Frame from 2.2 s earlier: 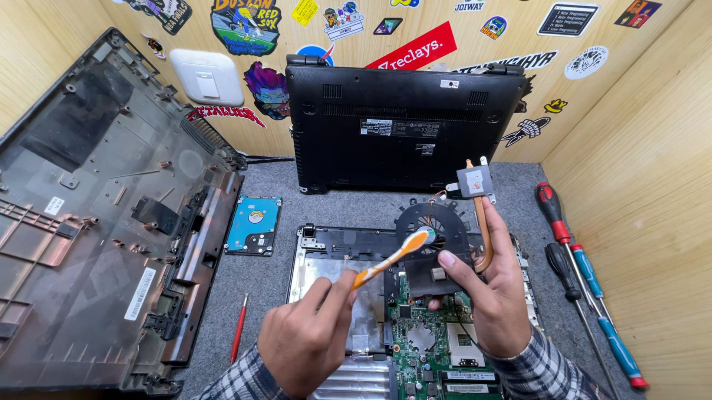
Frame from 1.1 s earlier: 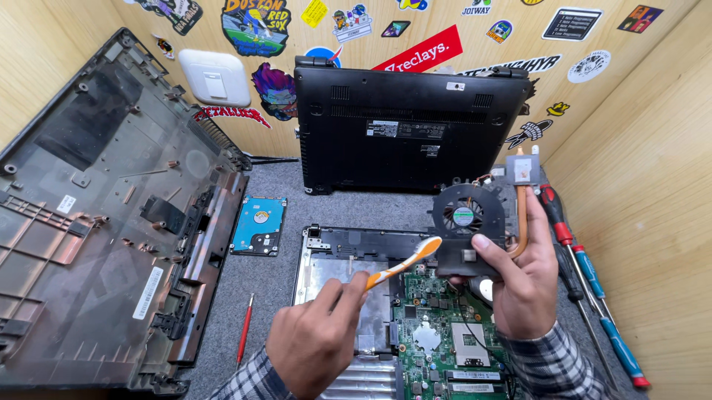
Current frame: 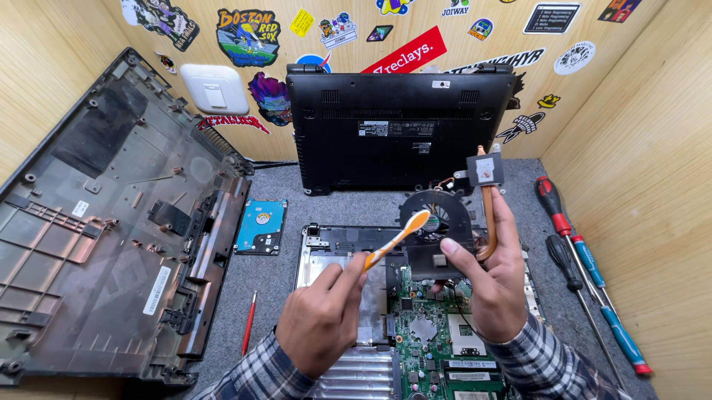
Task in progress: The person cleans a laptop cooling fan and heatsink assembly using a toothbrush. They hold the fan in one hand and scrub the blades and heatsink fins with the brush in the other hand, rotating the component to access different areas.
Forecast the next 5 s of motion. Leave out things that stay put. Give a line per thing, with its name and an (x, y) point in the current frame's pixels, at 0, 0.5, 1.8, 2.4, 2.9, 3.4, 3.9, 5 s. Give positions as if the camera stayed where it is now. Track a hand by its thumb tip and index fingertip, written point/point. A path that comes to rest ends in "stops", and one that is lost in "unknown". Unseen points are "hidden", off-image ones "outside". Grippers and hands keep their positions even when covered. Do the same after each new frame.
orange and white toothbrush: (388, 247) (395, 264) (395, 265) (384, 261) (391, 265) (396, 276) (392, 259) (374, 262)
laptop cooling fan and heatsink assembly: (445, 229) (451, 223) (437, 235) (444, 232) (445, 234) (445, 233) (423, 258) (419, 250)
left hand: (363, 282)/(364, 250) (365, 293)/(373, 259) (367, 298)/(367, 268) (359, 296)/(360, 270) (362, 297)/(362, 275) (369, 306)/(374, 279) (359, 288)/(365, 257) (322, 279)/(343, 251)
right hand: (447, 242)/(487, 184) (453, 239)/(497, 182) (443, 244)/(475, 190) (452, 242)/(479, 188) (452, 243)/(478, 186) (454, 240)/(475, 185) (430, 264)/(443, 203) (428, 259)/(445, 199)

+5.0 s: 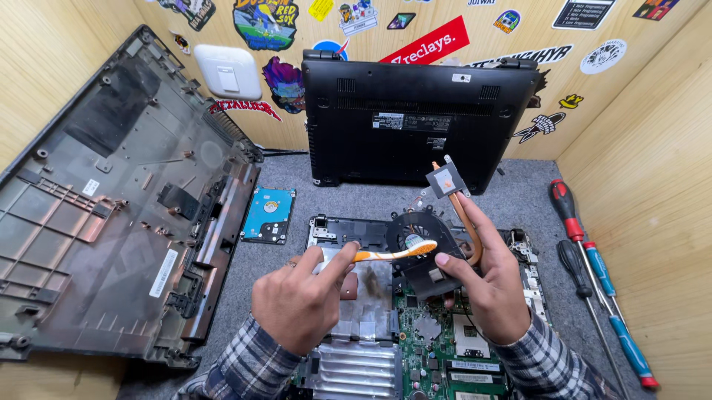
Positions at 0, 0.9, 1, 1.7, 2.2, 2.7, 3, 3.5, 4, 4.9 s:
orange and white toothbrush: (383, 257) (395, 264) (397, 266) (398, 265) (396, 267) (395, 266) (395, 265) (361, 234) (382, 253) (405, 269)
laptop cooling fan and heatsink assembly: (431, 247) (431, 242) (429, 244) (431, 241) (454, 231) (454, 233) (454, 236) (461, 232) (454, 237) (445, 238)
left hand: (330, 270)/(352, 244) (363, 290)/(365, 262) (365, 293)/(367, 265) (370, 293)/(369, 268) (367, 293)/(366, 270) (364, 292)/(364, 268) (362, 290)/(362, 267) (329, 267)/(328, 236) (347, 281)/(354, 254) (373, 300)/(375, 273)
right hand: (440, 257)/(460, 197) (445, 251)/(471, 192) (442, 252)/(466, 195) (444, 250)/(468, 192) (469, 239)/(494, 183) (469, 240)/(490, 183) (471, 245)/(492, 189) (475, 240)/(496, 181) (472, 244)/(491, 185) (463, 246)/(483, 189)

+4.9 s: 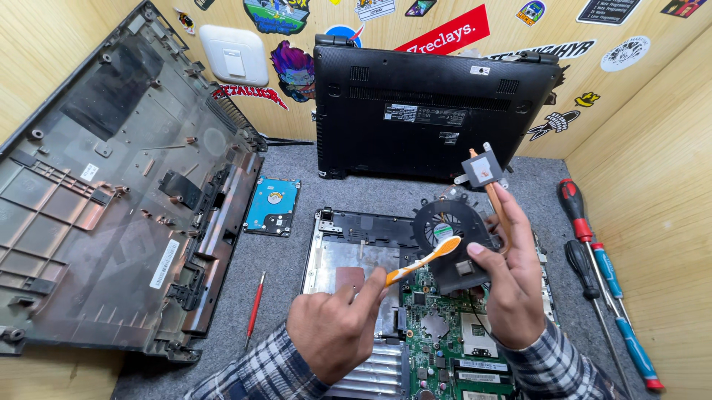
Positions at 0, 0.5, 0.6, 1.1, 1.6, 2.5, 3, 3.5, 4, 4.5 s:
orange and white toothbrush: (414, 267) (393, 254) (385, 245) (390, 243) (390, 245) (407, 268) (376, 236) (386, 241) (310, 233) (369, 248)
laptop cooling fan and heatsink assembly: (458, 237) (514, 211) (503, 216) (476, 229) (476, 230) (452, 239) (485, 225) (469, 233) (400, 295) (419, 266)
left hand: (381, 297)/(383, 269) (364, 281)/(364, 255) (357, 276)/(357, 250) (357, 272)/(362, 251) (359, 274)/(365, 253) (379, 296)/(376, 271) (356, 273)/(346, 245) (360, 274)/(361, 252) (370, 287)/(339, 286) (364, 281)/(359, 282)
right hand: (477, 245)/(499, 188) (528, 226)/(566, 172) (516, 228)/(552, 174) (492, 239)/(520, 181) (494, 242)/(526, 181) (469, 251)/(500, 193) (499, 234)/(532, 181) (486, 243)/(513, 185) (417, 309)/(415, 238) (423, 276)/(423, 246)

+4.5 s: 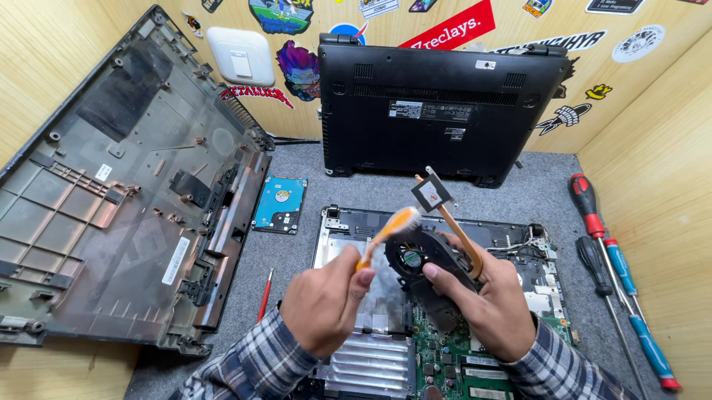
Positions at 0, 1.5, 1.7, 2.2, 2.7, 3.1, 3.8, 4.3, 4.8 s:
orange and white toothbrush: (375, 243) (332, 210) (382, 255) (391, 259) (416, 271) (407, 263) (370, 229) (369, 250) (368, 251)
laptop cooling fan and heatsink assembly: (426, 260) (431, 270) (432, 267) (433, 266) (432, 260) (434, 263) (433, 262) (414, 291) (413, 292)
left hand: (369, 276)/(366, 277) (311, 226)/(312, 209) (348, 269)/(365, 248) (365, 270)/(366, 251) (371, 278)/(390, 265) (365, 272)/(381, 258) (347, 248)/(344, 226) (375, 280)/(383, 265) (374, 279)/(369, 289)
right hand: (429, 270)/(430, 241) (434, 279)/(437, 257) (432, 277)/(435, 245) (435, 276)/(442, 241) (435, 274)/(439, 240) (434, 273)/(439, 242) (436, 273)/(441, 241) (415, 308)/(415, 267) (412, 308)/(409, 248)

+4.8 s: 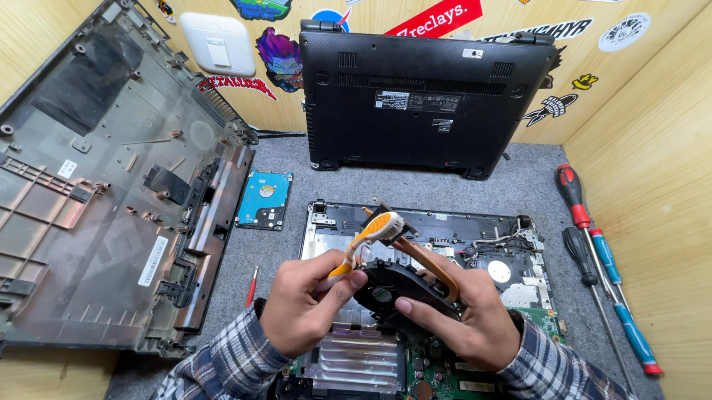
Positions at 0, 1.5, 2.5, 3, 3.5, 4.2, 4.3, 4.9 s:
orange and white toothbrush: (355, 247) (354, 271) (352, 246) (347, 256) (344, 327) (367, 358) (365, 366) (351, 370)
left hand: (361, 275)/(356, 286) (360, 288)/(364, 272) (363, 277)/(359, 282) (359, 286)/(362, 277) (366, 311)/(375, 295) (347, 295)/(376, 285) (352, 305)/(378, 290) (355, 301)/(372, 295)
right hand: (401, 304)/(397, 243) (402, 306)/(412, 235) (402, 306)/(413, 249) (405, 305)/(420, 269) (440, 309)/(441, 268) (422, 315)/(417, 245) (418, 318)/(417, 245) (442, 325)/(414, 240)

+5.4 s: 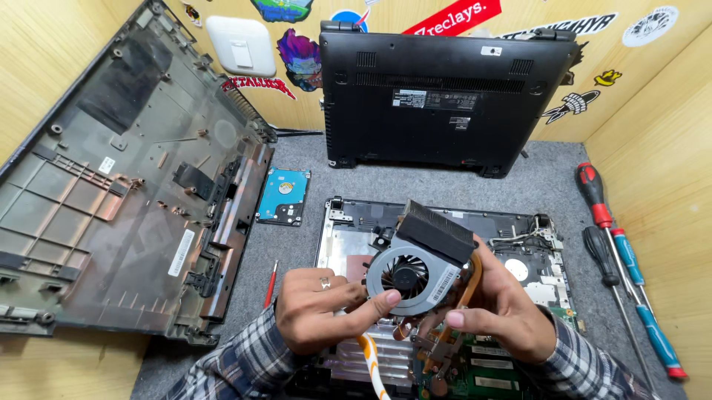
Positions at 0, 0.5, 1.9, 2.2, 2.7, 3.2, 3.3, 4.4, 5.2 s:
orange and white toothbrush: (373, 362) (370, 364) (376, 363) (384, 361) (377, 251) (389, 240) (404, 254) stops
laptop cooling fan and heatsink assembly: (423, 281) (420, 277) (425, 279) (428, 279) (462, 230) (458, 233) (457, 235) (451, 241) (467, 231)
left hand: (374, 297)/(395, 293) (370, 292)/(391, 285) (379, 298)/(398, 292) (383, 300)/(405, 291) (373, 269)/(362, 270) (380, 271)/(370, 266) (385, 277)/(375, 270) (371, 266)/(369, 251) (371, 262)/(364, 249)
right hand: (446, 316)/(433, 239) (445, 309)/(430, 245) (438, 304)/(434, 248) (430, 291)/(437, 227) (463, 244)/(481, 214) (460, 246)/(475, 218) (457, 247)/(473, 220) (454, 257)/(465, 216) (468, 246)/(479, 220)

